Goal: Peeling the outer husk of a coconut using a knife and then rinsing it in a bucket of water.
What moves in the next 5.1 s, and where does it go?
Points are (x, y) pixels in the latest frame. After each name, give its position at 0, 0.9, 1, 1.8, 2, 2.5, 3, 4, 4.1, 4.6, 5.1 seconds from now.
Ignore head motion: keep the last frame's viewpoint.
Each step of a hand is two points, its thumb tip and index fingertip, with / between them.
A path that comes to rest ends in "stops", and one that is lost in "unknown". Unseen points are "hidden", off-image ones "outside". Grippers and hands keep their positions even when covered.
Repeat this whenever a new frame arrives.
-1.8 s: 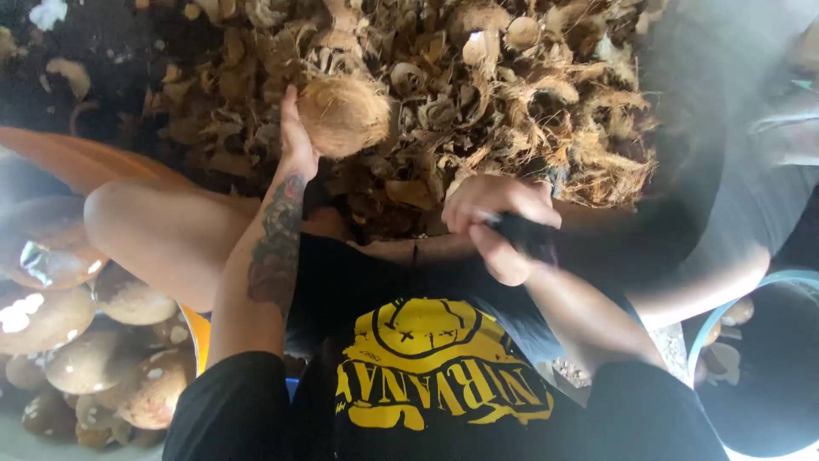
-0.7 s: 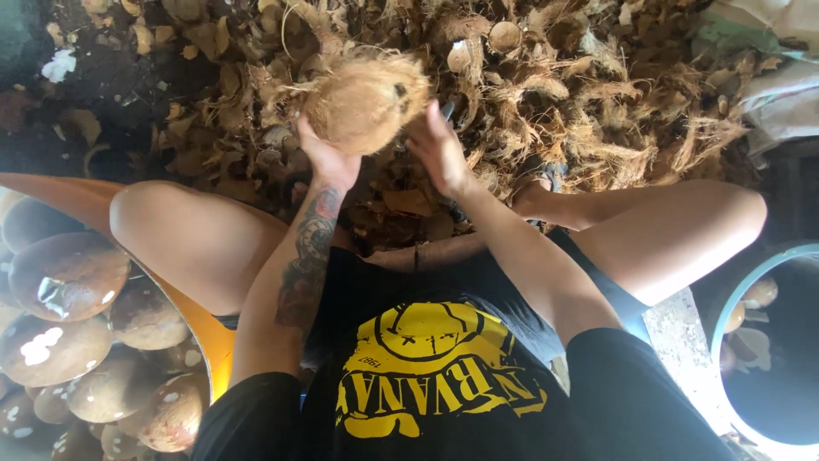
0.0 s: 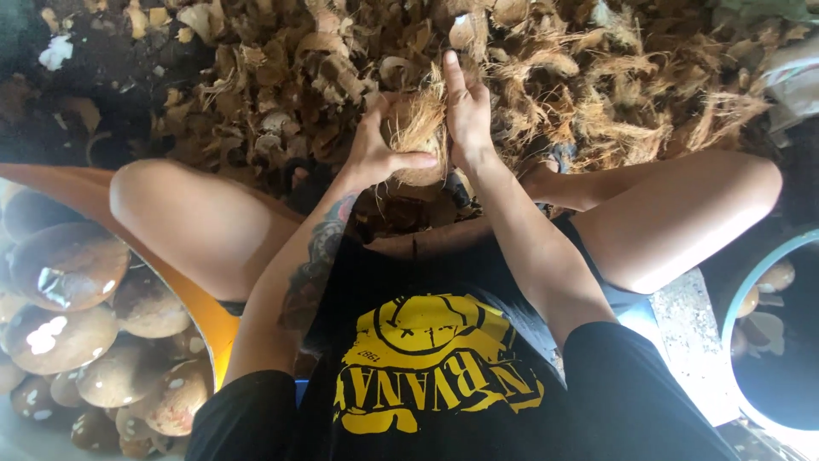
brown coconut: (413, 138) (414, 143) (421, 148) (372, 115) (375, 112) (372, 100) (374, 104) (373, 79) (370, 78) (397, 95) (414, 129)
left hand: (433, 160)/(410, 97) (423, 152)/(413, 97) (423, 162)/(419, 105) (349, 91)/(382, 89) (350, 96)/(380, 92) (320, 93)/(364, 70) (334, 93)/(369, 72) (341, 74)/(352, 50) (339, 71)/(359, 48) (370, 71)/(335, 68) (403, 145)/(400, 91)
right hand: (446, 55)/(450, 62) (487, 79)/(471, 74) (504, 71)/(488, 63) (404, 119)/(408, 107) (391, 121)/(392, 121) (564, 22)/(556, 31) (439, 110)/(423, 109) (478, 62)/(469, 70) (426, 58)/(421, 46) (454, 57)/(430, 114) (528, 26)/(484, 109)

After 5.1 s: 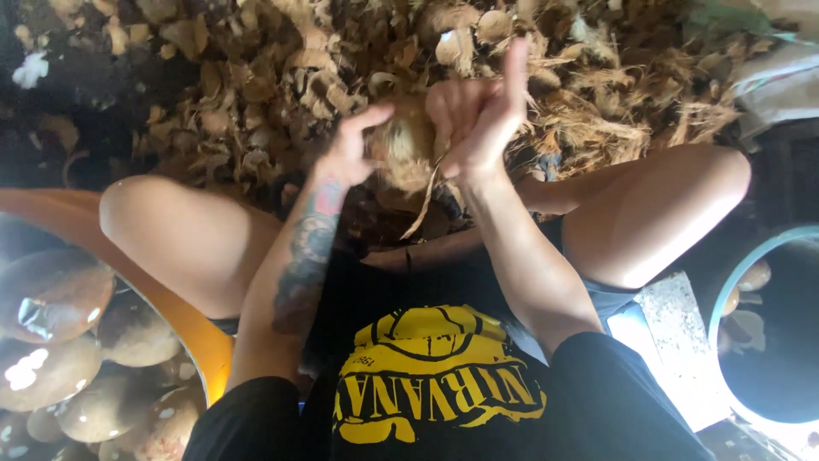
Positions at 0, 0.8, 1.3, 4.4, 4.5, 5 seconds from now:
brown coconut: (404, 143) (410, 167) (414, 134) (396, 159) (395, 159) (379, 143)
curved machete knife: (432, 120) (432, 120) (432, 120) (432, 120) (432, 120) (411, 129)
left hand: (394, 159)/(389, 106) (419, 179)/(414, 115) (435, 145)/(409, 108) (396, 126)/(375, 117) (404, 162)/(375, 130) (403, 153)/(359, 124)

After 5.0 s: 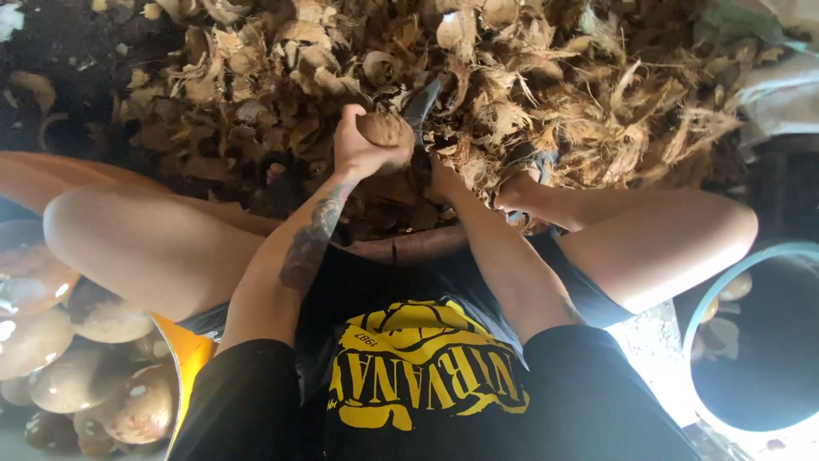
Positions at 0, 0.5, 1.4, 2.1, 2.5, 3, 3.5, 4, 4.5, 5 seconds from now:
brown coconut: (383, 136) (348, 139) (335, 148) (343, 154) (330, 133) (346, 150) (348, 157) (337, 143) (331, 148) (329, 147)
curved machete knife: (417, 125) (407, 131) (373, 214) (479, 314) (364, 195) (357, 209) (366, 209) (388, 200) (440, 238) (526, 324)
left hand: (407, 148)/(363, 113) (306, 110)/(336, 87) (299, 121)/(323, 126) (318, 121)/(329, 126) (280, 105)/(326, 98) (327, 130)/(335, 127) (330, 130)/(331, 129) (310, 115)/(313, 128) (296, 126)/(329, 125) (299, 101)/(282, 151)
right hand: (421, 192)/(429, 162) (431, 159)/(428, 157) (410, 247)/(412, 229) (404, 237)/(402, 243) (419, 230)/(419, 235) (407, 246)/(409, 254) (406, 243)/(412, 251) (416, 230)/(414, 226) (412, 235)/(418, 250) (405, 231)/(404, 231)

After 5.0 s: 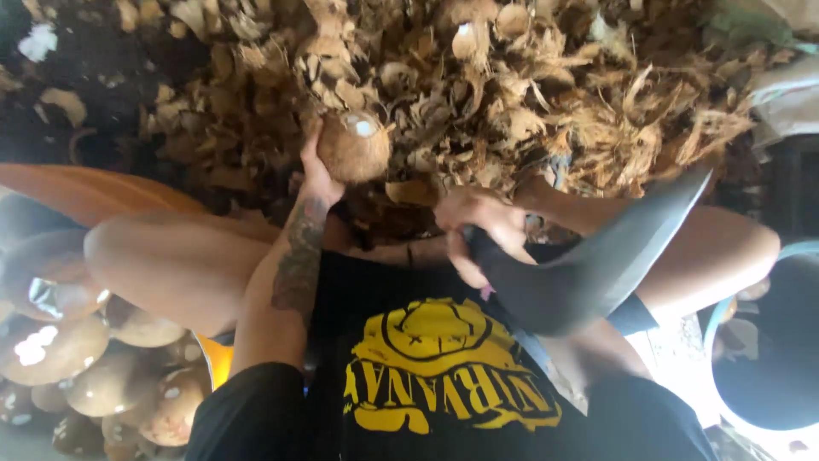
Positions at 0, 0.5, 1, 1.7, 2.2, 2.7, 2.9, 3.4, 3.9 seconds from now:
brown coconut: (353, 146) (357, 142) (361, 138) (360, 136) (346, 125) (351, 122) (354, 136) (362, 127) (361, 130)
curved machete knife: (582, 275) (587, 207) (427, 180) (480, 151) (440, 138) (443, 172) (553, 158) (406, 169) (601, 170)
left hand: (327, 101)/(307, 152) (319, 103)/(332, 120) (325, 107)/(343, 100) (322, 106)/(354, 108) (286, 100)/(335, 83) (302, 107)/(334, 92) (323, 115)/(342, 105) (332, 116)/(347, 105) (333, 115)/(350, 105)
right hand: (432, 223)/(431, 223) (446, 228)/(447, 229) (418, 268)/(428, 276) (432, 246)/(435, 253) (437, 211)/(439, 222) (437, 225)/(436, 232) (455, 218)/(456, 232) (440, 233)/(450, 240) (451, 273)/(449, 280)

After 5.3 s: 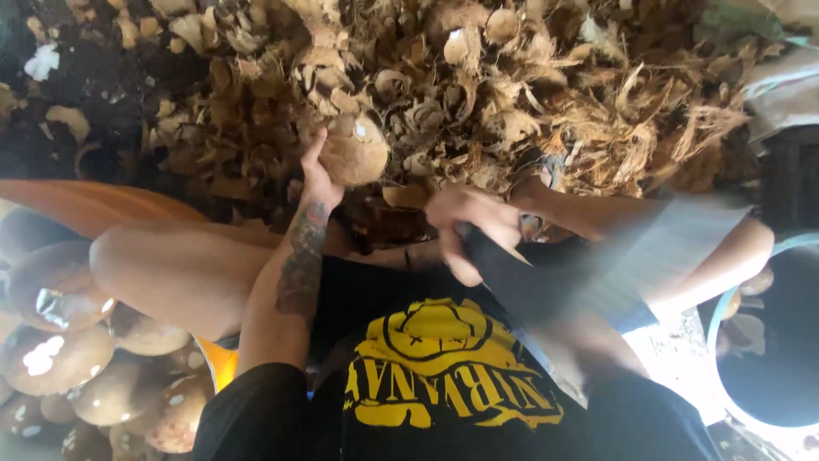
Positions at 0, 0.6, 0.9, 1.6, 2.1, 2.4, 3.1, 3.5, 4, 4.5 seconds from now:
brown coconut: (353, 150) (353, 150) (343, 140) (351, 164) (362, 163) (362, 169) (355, 150) (345, 126) (354, 143) (358, 151)
curved machete knife: (601, 282) (585, 282) (419, 162) (454, 147) (425, 165) (618, 196) (653, 300) (445, 137) (419, 190) (419, 196)
left hand: (321, 120)/(327, 126) (319, 132)/(342, 132) (295, 119)/(333, 104) (317, 117)/(334, 126) (331, 133)/(351, 129) (342, 145)/(355, 150) (328, 131)/(343, 127) (304, 112)/(326, 101) (307, 117)/(342, 104) (322, 121)/(342, 111)
right hand: (438, 230)/(436, 231) (429, 221)/(435, 221) (433, 226)/(434, 228) (439, 221)/(445, 227) (428, 230)/(430, 235) (458, 239)/(470, 240) (462, 242)/(471, 249) (436, 203)/(444, 218) (430, 230)/(432, 233) (426, 239)/(434, 257)

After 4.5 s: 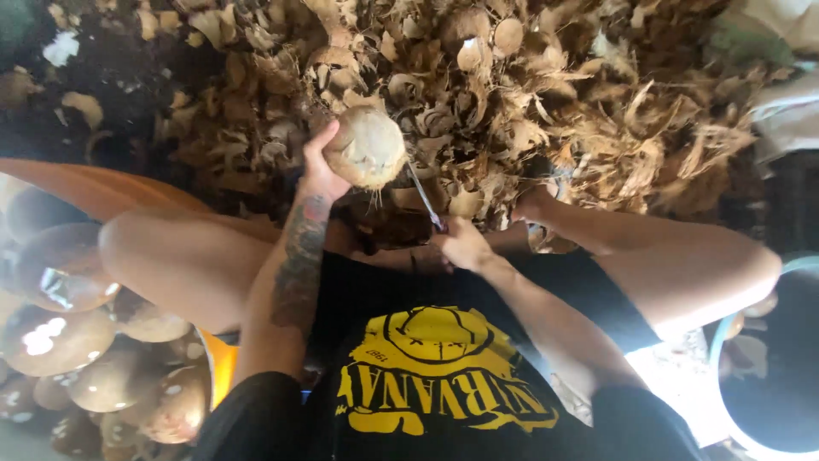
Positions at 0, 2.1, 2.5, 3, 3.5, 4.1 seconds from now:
brown coconut: (365, 149) (362, 151) (362, 132) (372, 152) (366, 135) (371, 156)
curved machete knife: (424, 196) (542, 266) (446, 152) (421, 190) (409, 182) (432, 182)
left hand: (331, 116)/(351, 108) (333, 123)/(352, 128) (288, 114)/(350, 91) (350, 116)/(360, 112) (323, 113)/(345, 103) (348, 122)/(354, 118)
right hand: (428, 240)/(435, 257) (431, 244)/(441, 246) (438, 222)/(431, 199) (425, 238)/(433, 245) (401, 237)/(404, 243) (438, 221)/(441, 232)

